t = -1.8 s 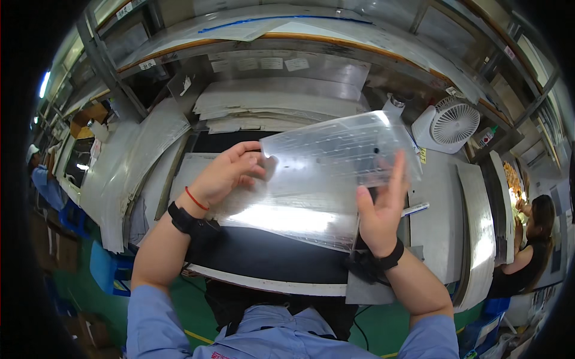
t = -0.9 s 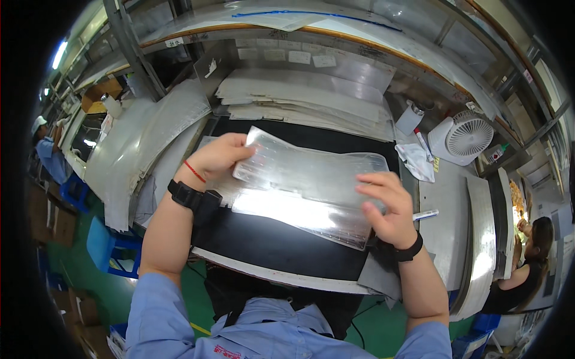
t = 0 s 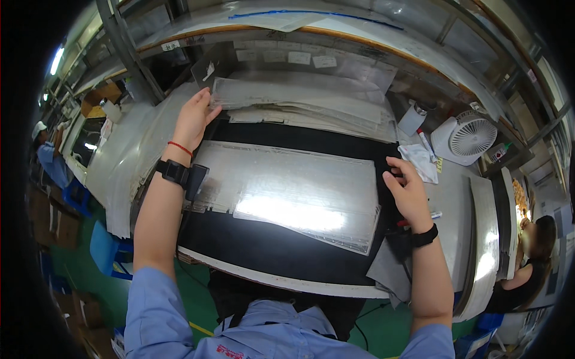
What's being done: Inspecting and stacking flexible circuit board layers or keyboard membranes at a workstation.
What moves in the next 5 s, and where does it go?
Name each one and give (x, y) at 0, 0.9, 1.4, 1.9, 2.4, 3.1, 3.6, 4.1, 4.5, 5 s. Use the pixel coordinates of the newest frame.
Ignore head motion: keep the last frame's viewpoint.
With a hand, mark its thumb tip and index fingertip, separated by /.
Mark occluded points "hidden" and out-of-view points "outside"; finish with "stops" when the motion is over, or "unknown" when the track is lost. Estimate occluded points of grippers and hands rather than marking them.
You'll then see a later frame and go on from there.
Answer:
clear keyboard membrane sheet: (301, 97) (294, 100) (289, 95) (302, 96) stops
clear keyboard membrane sheet: (286, 180) (286, 180) (287, 181) (290, 178) (315, 163) (319, 151) (340, 172) (344, 179) stops
left hand: (208, 92)/(211, 89) (212, 107)/(217, 108) (192, 98)/(200, 96) (209, 102)/(219, 97) (219, 113)/(231, 120) (228, 115)/(246, 128) (297, 208)/(313, 189) (301, 212)/(320, 199) (301, 210)/(320, 198) unknown
right hand: (385, 176)/(389, 161) (368, 204)/(375, 166) (365, 208)/(375, 161) (380, 180)/(381, 165) (406, 167)/(405, 164) (414, 166)/(414, 161) (373, 187)/(371, 175) (335, 220)/(328, 212) (331, 225)/(331, 214) (330, 230)/(330, 213)

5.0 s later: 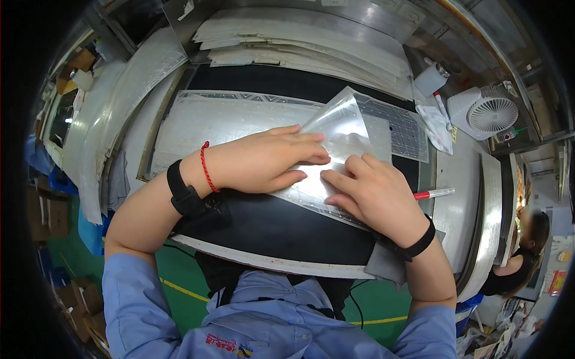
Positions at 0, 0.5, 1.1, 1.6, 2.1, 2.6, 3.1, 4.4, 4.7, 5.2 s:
clear keyboard membrane sheet: (349, 135) (348, 134) (349, 136) (350, 136) (350, 135) (349, 137) (349, 137) (309, 33) stops
right hand: (336, 201)/(337, 181) (337, 202)/(339, 180) (334, 205)/(336, 180) (333, 206)/(337, 176) (333, 209)/(337, 180) (330, 218)/(335, 191) (340, 212)/(354, 200) (383, 161)/(393, 126) (376, 171)/(388, 123) (373, 178)/(388, 125)

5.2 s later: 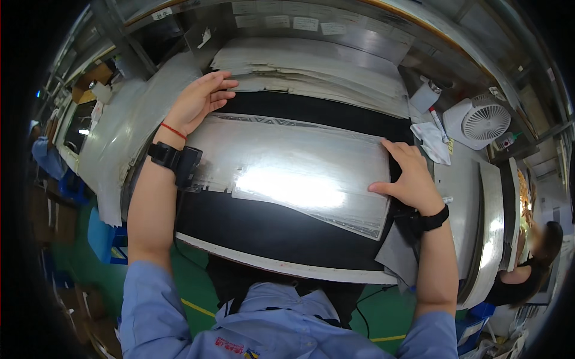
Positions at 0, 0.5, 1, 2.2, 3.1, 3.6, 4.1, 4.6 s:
clear keyboard membrane sheet: (289, 160) (291, 156) (318, 116) (321, 106) (325, 103) stops
left hand: (220, 75)/(230, 74) (210, 74)/(221, 74) (218, 75)/(233, 84) (214, 77)/(222, 80) (257, 94)/(265, 100) (257, 98)/(262, 97) (253, 103)/(259, 97) (257, 98)/(261, 95)
right hand: (373, 190)/(385, 142) (393, 159)/(398, 137) (418, 146)/(414, 138) (424, 142)/(421, 130) (428, 144)/(428, 131) stops

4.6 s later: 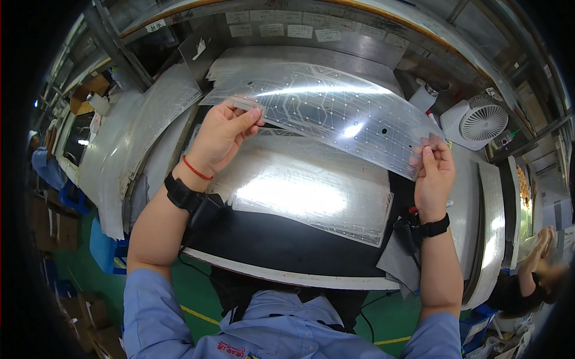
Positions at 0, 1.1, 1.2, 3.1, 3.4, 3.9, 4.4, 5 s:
clear keyboard membrane sheet: (323, 108) (327, 127) (328, 127) (330, 116) (331, 149) (330, 164) stops
left hand: (254, 109)/(258, 106) (299, 172)/(308, 165) (296, 162)/(304, 156) (222, 96)/(228, 86) (225, 108)/(238, 107) (253, 140)/(259, 130) stops
right hand: (428, 149)/(428, 136) (425, 146)/(422, 136) (427, 146)/(424, 136) (440, 151)/(434, 147) (450, 152)/(449, 145) (367, 196)/(368, 193) (366, 196)/(364, 193) (366, 197)/(363, 194)

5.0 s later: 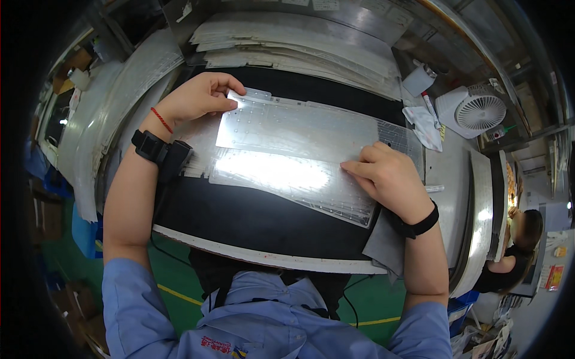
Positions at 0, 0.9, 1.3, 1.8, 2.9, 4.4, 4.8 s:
clear keyboard membrane sheet: (317, 135) (317, 134) (318, 134) (319, 136) (303, 79) (312, 100) (312, 91)
left hand: (235, 107)/(242, 97) (236, 106)/(243, 97) (232, 102)/(241, 95) (233, 91)/(239, 88) (206, 57)/(209, 69) (229, 84)/(235, 75) (224, 72)/(225, 67)
right hand: (357, 174)/(354, 170) (358, 175)/(350, 168) (364, 168)/(364, 163) (351, 191)/(349, 167) (385, 156)/(392, 156) (409, 128)/(408, 123) (412, 126)/(411, 121)

